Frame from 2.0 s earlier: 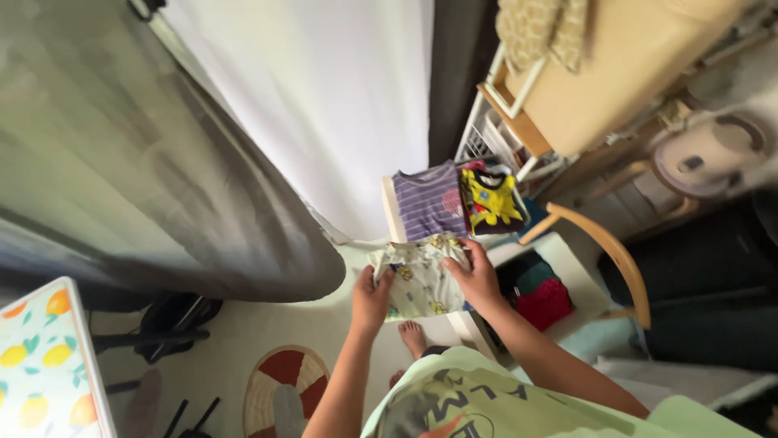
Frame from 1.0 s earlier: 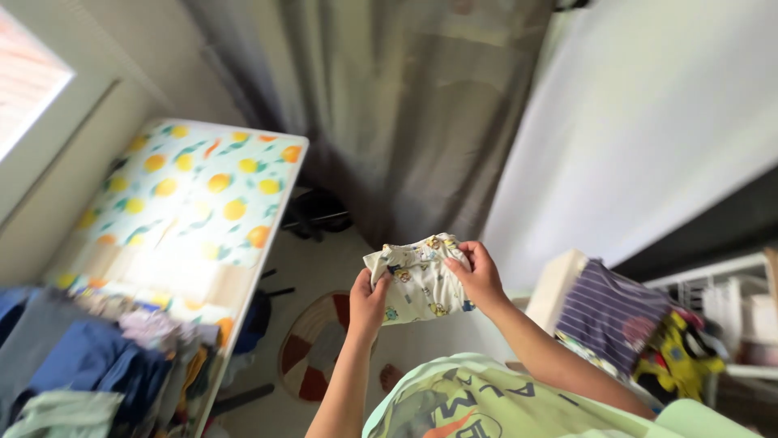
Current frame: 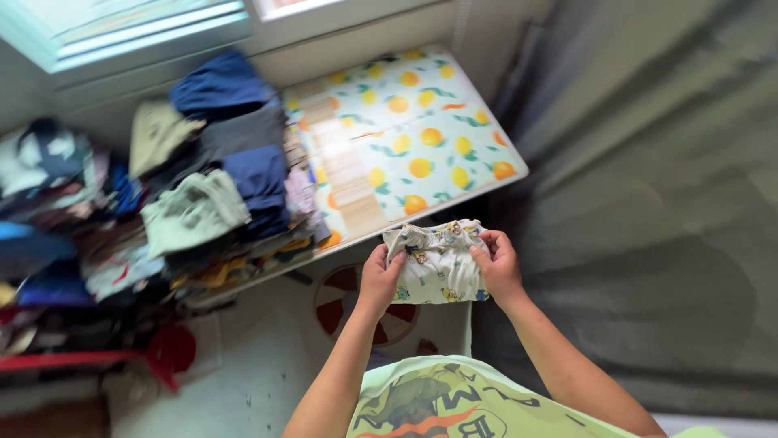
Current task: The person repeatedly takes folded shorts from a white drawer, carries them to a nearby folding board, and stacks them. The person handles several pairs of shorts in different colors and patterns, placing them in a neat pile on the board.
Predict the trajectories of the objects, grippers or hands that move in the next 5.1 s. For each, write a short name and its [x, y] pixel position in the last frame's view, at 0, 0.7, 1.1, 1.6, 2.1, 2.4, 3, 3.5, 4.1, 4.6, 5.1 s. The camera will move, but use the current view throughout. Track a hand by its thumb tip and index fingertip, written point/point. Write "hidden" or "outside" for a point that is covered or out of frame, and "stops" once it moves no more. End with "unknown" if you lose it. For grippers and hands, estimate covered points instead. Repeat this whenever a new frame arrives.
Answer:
white printed shorts: [436, 263] [296, 249] [245, 220] [195, 184] [169, 147] stops
left hand: [402, 253]/[404, 249] [250, 252]/[253, 245] [197, 227]/[200, 220] [148, 187]/[152, 184] [142, 168]/[110, 153] [219, 178]/[224, 167] [368, 358]/[385, 353] outside outside outside outside
right hand: [473, 248]/[477, 239] [327, 221]/[333, 214] [278, 193]/[273, 192] [226, 164]/[216, 151] [206, 135]/[201, 112] [294, 196]/[295, 186] [378, 422]/[391, 416] outside outside outside outside

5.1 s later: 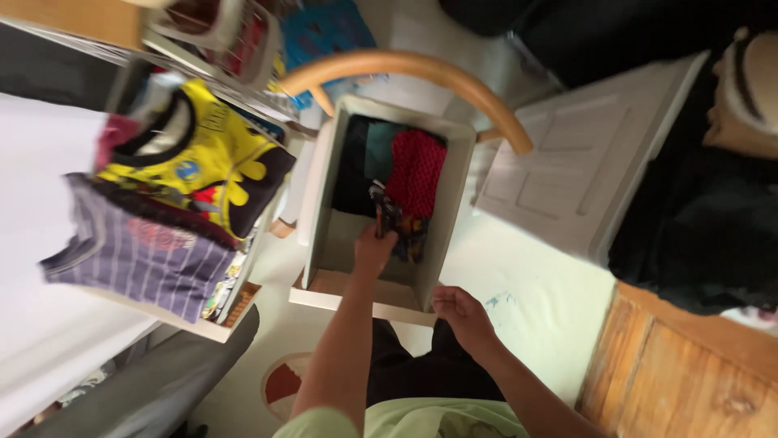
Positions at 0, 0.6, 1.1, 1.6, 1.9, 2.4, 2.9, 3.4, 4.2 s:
dark cartoon-print shorts: [399, 221] [369, 307] outside outside outside outside outside outside outside
left hand: [392, 232]/[386, 231] [356, 348]/[358, 327] outside outside outside outside outside outside outside
right hand: [440, 303]/[434, 294] [410, 283]/[385, 285] outside/[224, 433] outside outside outside outside outside outside

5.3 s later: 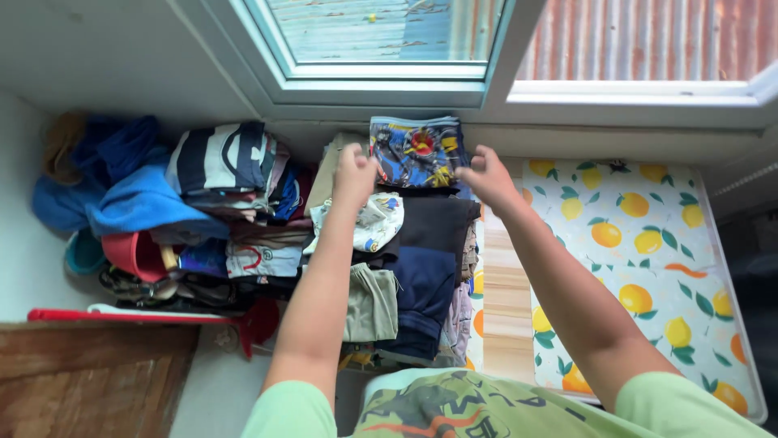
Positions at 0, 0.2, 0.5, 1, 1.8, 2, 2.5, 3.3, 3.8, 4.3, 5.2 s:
left hand: [372, 158]/[362, 148] [414, 226]/[412, 217] [461, 328]/[467, 320] outside outside outside outside outside outside outside outside
right hand: [462, 172]/[479, 153] [484, 237]/[489, 227] [512, 351]/[516, 339] outside outside outside outside outside outside outside outside

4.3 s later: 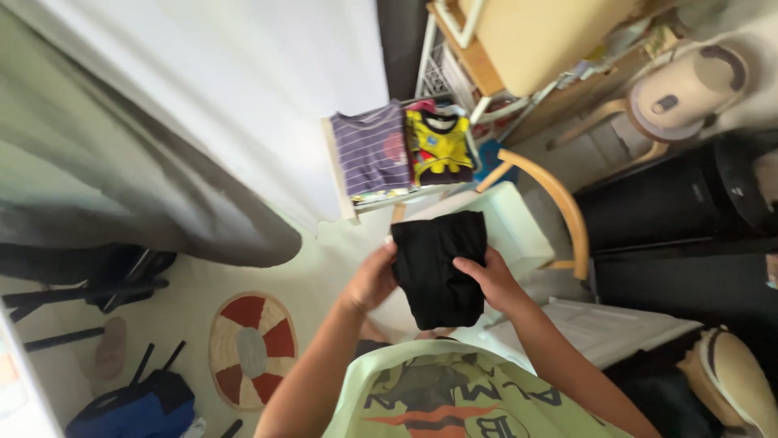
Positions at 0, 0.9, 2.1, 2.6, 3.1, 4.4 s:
black shorts: [440, 268] [307, 240] [95, 263] outside outside outside
left hand: [396, 242]/[409, 240] [294, 240]/[290, 230] [109, 283]/[88, 281] [17, 337]/outside outside outside
right hand: [458, 260]/[454, 244] [334, 222]/[331, 210] [120, 235]/[113, 229] [33, 282]/[20, 274] outside outside

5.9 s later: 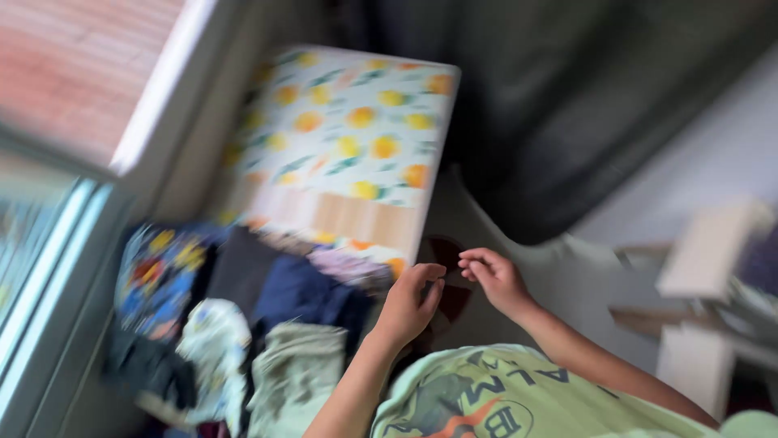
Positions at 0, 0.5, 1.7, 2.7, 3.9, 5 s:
red polka-dot shorts: hidden [735, 421] [735, 421] [725, 415] outside [767, 197]
left hand: [440, 283]/[440, 271] [681, 351]/[679, 343] [717, 412]/[710, 393] outside outside [718, 211]/[697, 190]
right hand: [474, 263]/[463, 257] [693, 366]/[683, 355] outside outside outside outside/[767, 187]

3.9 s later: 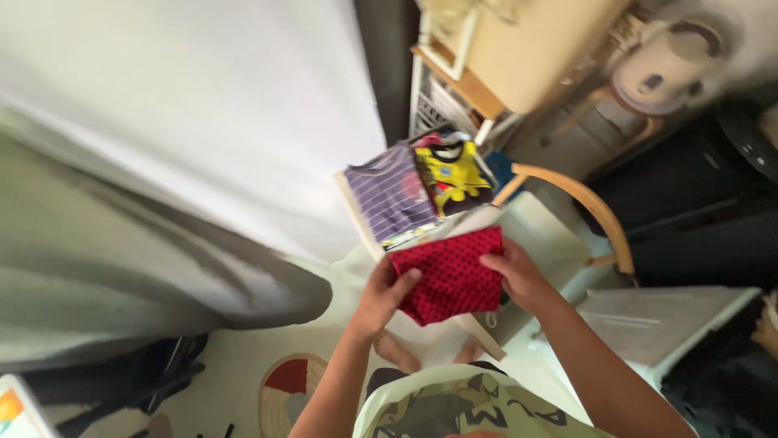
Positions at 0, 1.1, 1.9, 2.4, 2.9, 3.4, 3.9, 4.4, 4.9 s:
red polka-dot shorts: [449, 275] [260, 260] [91, 427] outside outside outside outside outside outside
left hand: [416, 275]/[414, 262] [257, 294]/[236, 289] outside outside outside outside outside outside outside
right hand: [487, 258]/[477, 243] [286, 229]/[277, 224] [105, 372]/[92, 372] outside outside outside outside outside outside

